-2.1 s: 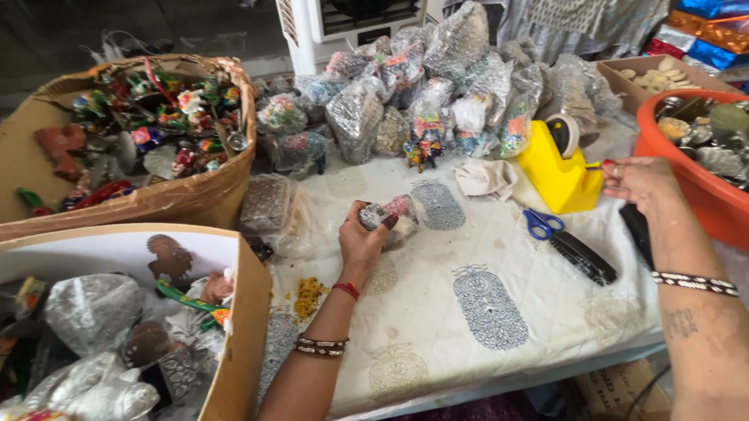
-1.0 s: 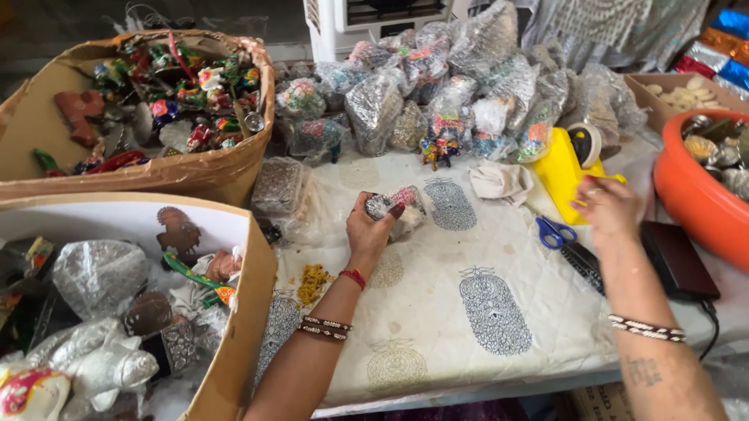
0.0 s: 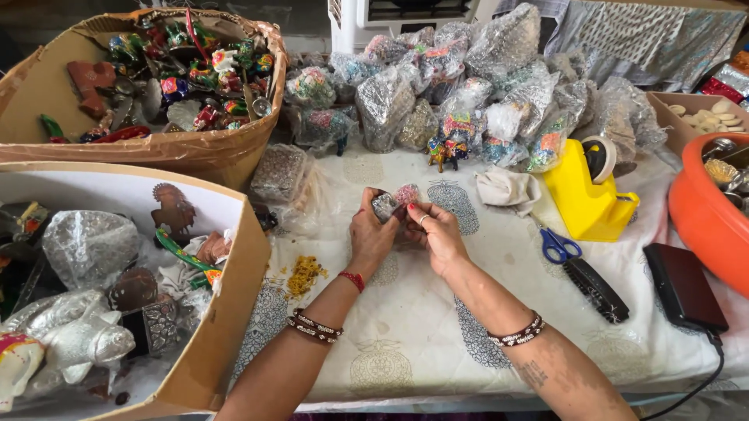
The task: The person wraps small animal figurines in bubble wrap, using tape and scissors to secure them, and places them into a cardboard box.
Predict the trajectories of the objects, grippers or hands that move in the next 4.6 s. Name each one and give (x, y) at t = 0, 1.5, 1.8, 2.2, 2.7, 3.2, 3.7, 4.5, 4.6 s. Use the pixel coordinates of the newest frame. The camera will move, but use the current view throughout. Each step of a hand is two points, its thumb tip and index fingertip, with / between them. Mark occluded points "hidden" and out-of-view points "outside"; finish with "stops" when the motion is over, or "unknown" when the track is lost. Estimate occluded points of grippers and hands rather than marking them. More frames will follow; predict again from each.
left hand: (403, 208)/(383, 196) (395, 208)/(379, 196) (391, 200)/(372, 195) (388, 197)/(371, 194) (402, 203)/(386, 183) (397, 206)/(391, 187) (404, 209)/(391, 184) (398, 205)/(396, 192) (397, 206)/(395, 190)
right hand: (414, 207)/(410, 209) (407, 212)/(408, 222) (396, 220)/(404, 227) (405, 217)/(411, 215) (404, 219)/(415, 175) (393, 227)/(408, 199) (407, 209)/(420, 194) (411, 212)/(414, 187) (407, 217)/(411, 191)

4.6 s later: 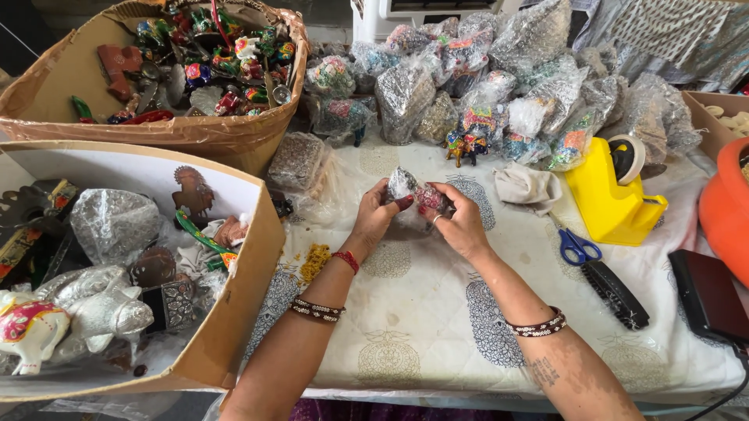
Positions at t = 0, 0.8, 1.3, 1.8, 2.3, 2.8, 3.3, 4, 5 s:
left hand: (411, 199)/(410, 184) (401, 207)/(400, 186) (401, 203)/(395, 175) (422, 203)/(404, 176) (421, 205)/(415, 186) (411, 200)/(407, 183) (418, 204)/(415, 191) (397, 191)/(389, 187) (411, 192)/(411, 183)
right hand: (421, 211)/(426, 185) (430, 210)/(432, 180) (431, 207)/(434, 182) (439, 194)/(443, 179) (431, 202)/(431, 189) (432, 201)/(432, 186) (447, 198)/(447, 176) (426, 208)/(424, 194) (442, 191)/(437, 197)

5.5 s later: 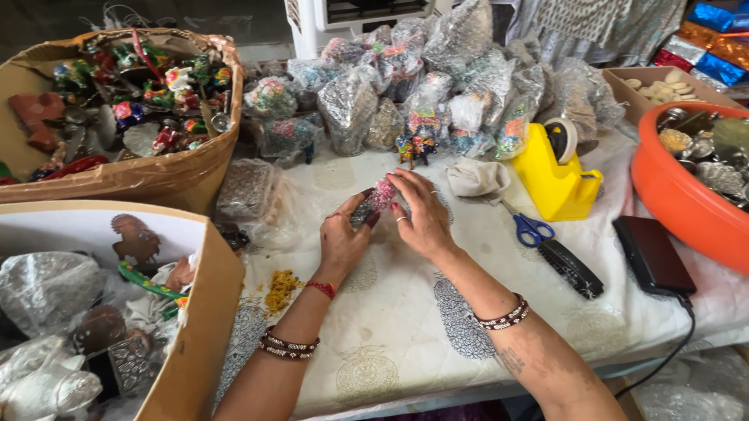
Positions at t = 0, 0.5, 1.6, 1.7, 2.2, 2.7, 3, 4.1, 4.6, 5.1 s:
pink figurine in bubble wrap: (378, 199) (386, 202) (601, 93) (595, 93) (572, 98) (566, 101) (566, 102) (568, 109) stops
white wiping cloth: (477, 179) (477, 179) (477, 179) (477, 179) (477, 179) (477, 179) (477, 179) (477, 179) (473, 187) (407, 213)
left hand: (373, 213)/(364, 190) (378, 217)/(371, 187) (387, 226)/(382, 212) (387, 224)/(383, 211) (390, 224)/(385, 213) (390, 224)/(386, 214) (389, 224)/(386, 214) (385, 230)/(381, 221) (386, 231)/(381, 221) (395, 243)/(391, 227)
right hand: (398, 204)/(395, 171) (401, 209)/(400, 176) (600, 95)/(624, 90) (594, 98)/(617, 95) (573, 107)/(597, 94) (572, 110)/(588, 99) (547, 50)/(559, 37) (602, 284)/(473, 226) (475, 195)/(475, 175) (429, 224)/(418, 213)

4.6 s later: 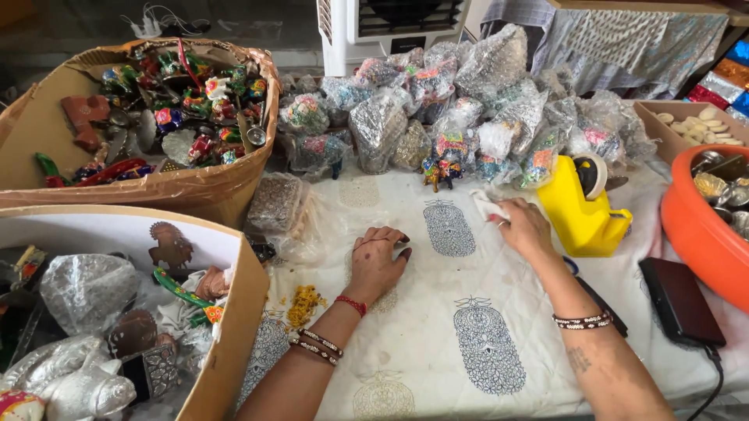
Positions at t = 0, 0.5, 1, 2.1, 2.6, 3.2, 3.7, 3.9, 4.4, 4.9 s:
white wiping cloth: (496, 209) (429, 234) (436, 229) stops
left hand: (408, 251)/(404, 241) (417, 265)/(413, 248) (344, 209)/(293, 188) (382, 254)/(370, 242) (253, 216)/(239, 199) (311, 284)/(312, 281) (324, 293)/(328, 291) (326, 294)/(329, 295) (472, 377)/(473, 358) outside/(561, 399)
right hand: (499, 218)/(499, 198) (452, 246)/(441, 234) (462, 235)/(454, 222) (456, 239)/(446, 222) stops

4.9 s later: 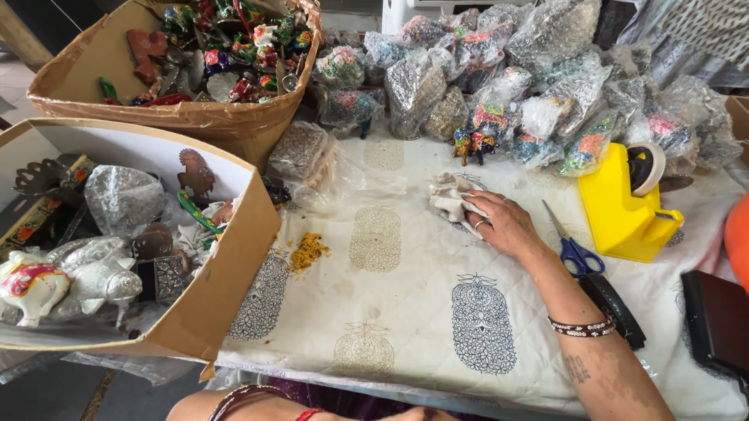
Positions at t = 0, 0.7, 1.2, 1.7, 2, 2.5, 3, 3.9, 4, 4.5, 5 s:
white wiping cloth: (452, 198) (450, 196) (452, 197) (467, 186) (430, 185) (446, 199) (477, 202) (436, 200) (440, 201) (440, 195) (427, 196)
dark elephant figurine with orange back: (277, 192) hidden hidden (436, 207) (439, 213) (443, 225) (404, 188) (431, 229) (432, 228) (433, 220) (419, 212)
left hand: (462, 380)/(488, 343) (300, 179)/(301, 165) (305, 164)/(305, 163) (426, 193)/(427, 187) (427, 208)/(429, 198) (447, 232)/(445, 213) (405, 191)/(385, 183) (429, 228)/(434, 218) (428, 226)/(437, 212) (431, 225)/(441, 204) (430, 213)/(436, 195)
right hand: (471, 218)/(466, 199) (469, 216)/(464, 197) (471, 215)/(465, 197) (483, 201)/(481, 192) (453, 209)/(455, 190) (454, 205)/(465, 206) (471, 209)/(472, 192) (447, 206)/(444, 194) (454, 201)/(452, 200) (447, 201)/(451, 196) (439, 202)/(446, 196)

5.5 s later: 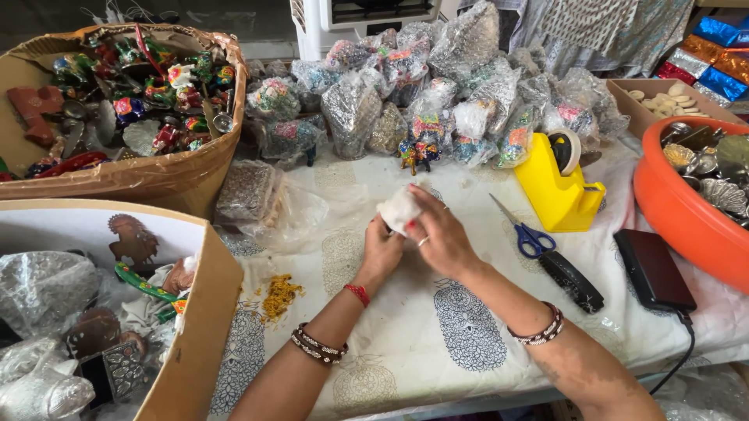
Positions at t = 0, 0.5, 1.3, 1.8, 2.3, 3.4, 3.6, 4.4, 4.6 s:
white wiping cloth: (399, 209) (427, 207) (393, 218) (423, 200) (401, 215) (422, 221) (402, 205) (391, 215) (422, 238)
dark elephant figurine with orange back: (410, 228) (425, 231) (424, 233) (423, 235) hidden (423, 245) (407, 237) (412, 248) (413, 251)
left hand: (408, 229)/(407, 210) (421, 236)/(423, 218) (397, 221)/(403, 210) (427, 236)/(431, 225) (406, 222)/(421, 218) (414, 222)/(428, 223) (396, 218)/(412, 211) (392, 221)/(406, 215) (407, 227)/(415, 218)
right hand: (414, 215)/(411, 199) (427, 205)/(416, 206) (402, 232)/(397, 204) (435, 197)/(432, 200) (414, 229)/(409, 208) (425, 209)/(411, 209) (409, 219)/(401, 202) (390, 241)/(385, 209) (417, 206)/(397, 211)

